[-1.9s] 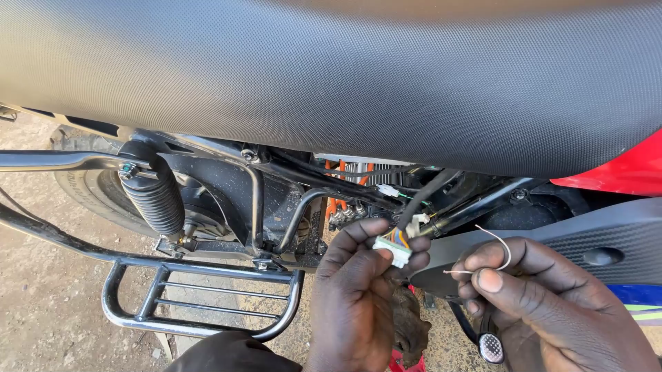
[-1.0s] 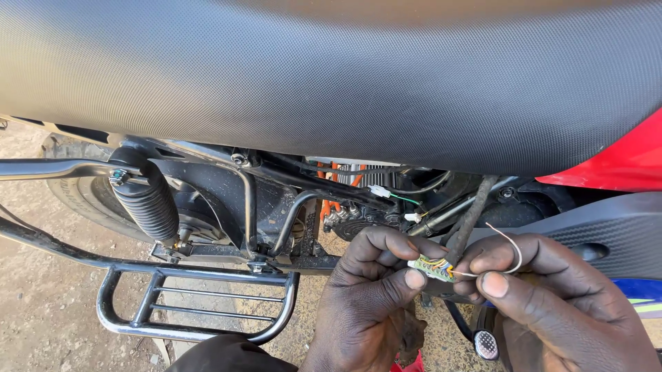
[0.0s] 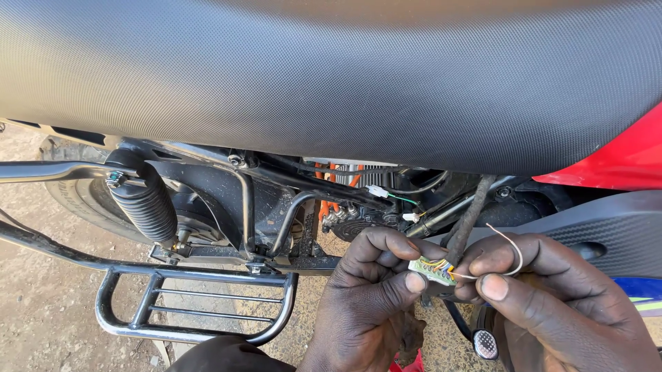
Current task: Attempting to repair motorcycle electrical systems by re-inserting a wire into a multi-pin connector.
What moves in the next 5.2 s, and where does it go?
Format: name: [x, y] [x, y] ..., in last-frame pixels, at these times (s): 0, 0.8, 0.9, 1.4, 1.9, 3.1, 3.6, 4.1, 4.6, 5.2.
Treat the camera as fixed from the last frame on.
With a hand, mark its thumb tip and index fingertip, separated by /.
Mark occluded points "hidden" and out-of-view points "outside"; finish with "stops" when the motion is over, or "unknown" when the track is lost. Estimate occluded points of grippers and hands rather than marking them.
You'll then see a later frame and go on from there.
white multi-pin connector on a black harness: [432, 272] [433, 281] [433, 279] [405, 273] [398, 278] [410, 290] [417, 296] [414, 291] [399, 278] [426, 263]
short thin pale wire: [519, 263] [523, 258] [525, 261] [508, 256] [503, 262] [521, 262] [516, 265] [516, 266] [484, 257] [500, 267]
left hand: [422, 280]/[411, 257] [436, 310]/[432, 252] [436, 305]/[437, 247] [425, 283]/[435, 259] [435, 278]/[434, 288] [450, 291]/[446, 300] [455, 302]/[452, 309] [460, 292]/[456, 293] [438, 274]/[431, 281] [436, 275]/[436, 250]
right hand: [492, 288]/[477, 271] [507, 282]/[489, 268] [506, 286]/[485, 269] [496, 273]/[474, 264] [479, 287]/[461, 264] [487, 281]/[484, 267] [488, 279]/[511, 298] [489, 273]/[499, 285] [464, 278]/[450, 264] [478, 280]/[471, 261]

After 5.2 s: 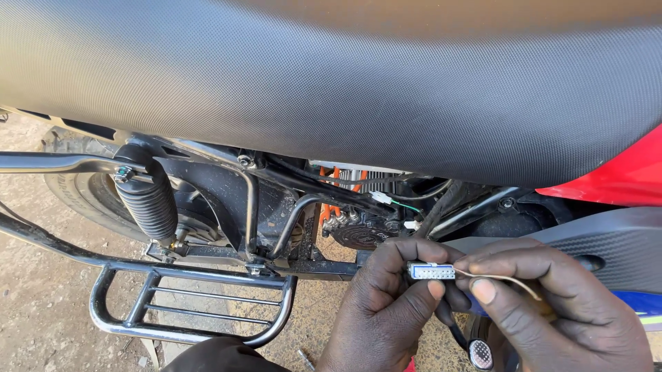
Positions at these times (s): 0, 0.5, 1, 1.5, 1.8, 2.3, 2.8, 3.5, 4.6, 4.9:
short thin pale wire: [505, 278] [488, 290] [482, 291] [482, 281] [484, 280] [481, 287] [483, 286] [478, 291] [483, 283] [489, 276]
left hand: [441, 283]/[441, 259] [443, 284]/[441, 259] [446, 278]/[449, 262] [444, 278]/[450, 263] [446, 283]/[438, 256] [443, 287]/[438, 266] [440, 283]/[435, 265] [435, 283]/[432, 269] [438, 285]/[435, 256] [441, 291]/[438, 245]
right hand: [483, 291]/[476, 271] [461, 293]/[455, 283] [458, 293]/[452, 281] [460, 288]/[456, 274] [463, 288]/[461, 274] [461, 288]/[456, 283] [455, 292]/[455, 286] [453, 289]/[450, 281] [450, 279]/[458, 275] [454, 288]/[462, 274]

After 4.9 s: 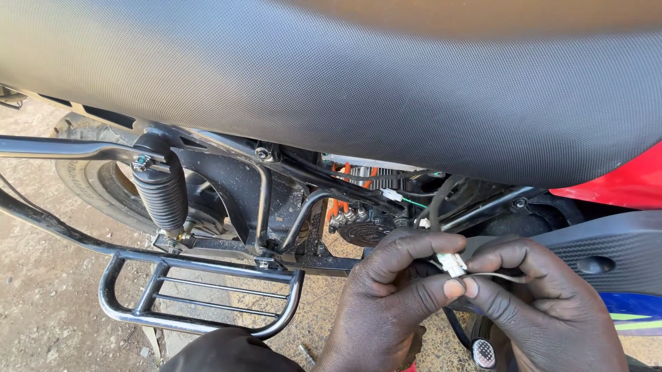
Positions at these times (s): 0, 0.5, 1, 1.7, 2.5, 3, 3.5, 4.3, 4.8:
white multi-pin connector on a black harness: [451, 262] [439, 252] [446, 252] [448, 254] [441, 251] [439, 253] [488, 290] [446, 257] [444, 259]
short thin pale wire: [501, 275] [498, 277] [504, 275] [508, 281] [496, 271] [483, 265] [480, 265] [476, 265] [465, 264]
left hand: [458, 286]/[454, 242] [439, 267]/[434, 233] [447, 268]/[447, 228] [455, 276]/[452, 222] [445, 268]/[455, 232] [452, 270]/[447, 226] [466, 282]/[473, 295] [463, 278]/[443, 233] [461, 278]/[442, 244]
right hand: [465, 286]/[474, 272] [473, 286]/[459, 271] [470, 284]/[467, 272] [480, 293]/[466, 272] [503, 278]/[510, 237] [477, 279]/[482, 242] [501, 262]/[502, 254] [486, 268]/[482, 252] [473, 282]/[475, 269]

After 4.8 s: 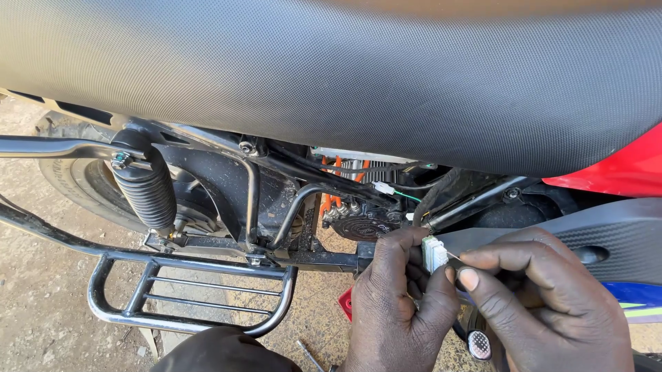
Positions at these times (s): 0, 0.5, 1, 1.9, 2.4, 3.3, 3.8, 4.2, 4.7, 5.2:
right hand: [465, 276]/[466, 262] [461, 275]/[461, 264] [459, 276]/[458, 264] [463, 273]/[458, 257] [464, 268]/[463, 259] [471, 270]/[472, 267] [470, 266]/[474, 271] [471, 269]/[475, 274] [467, 270]/[469, 273] [466, 271]/[468, 277]

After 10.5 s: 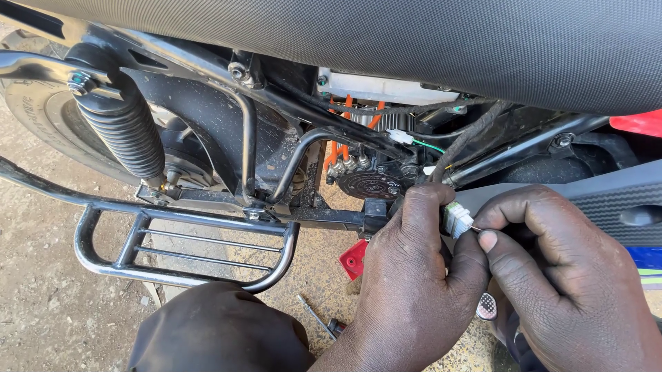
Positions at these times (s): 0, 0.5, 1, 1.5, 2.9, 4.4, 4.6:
white multi-pin connector on a black harness: [457, 219] [455, 219] [455, 219] [457, 219] [462, 207] [457, 205] [464, 211]
short thin pale wire: [476, 228] [475, 229] [474, 229] [475, 228] [492, 207] [494, 210] [492, 218]
left hand: [470, 238]/[449, 196] [468, 239]/[448, 194] [467, 239]/[450, 194] [472, 237]/[450, 195] [484, 224]/[474, 167] [471, 226]/[470, 173] [477, 233]/[473, 176]
right hand: [491, 237]/[483, 241] [490, 238]/[482, 240] [488, 239]/[481, 241] [490, 239]/[482, 237] [497, 225]/[497, 205] [501, 229]/[503, 211] [500, 235]/[501, 224]

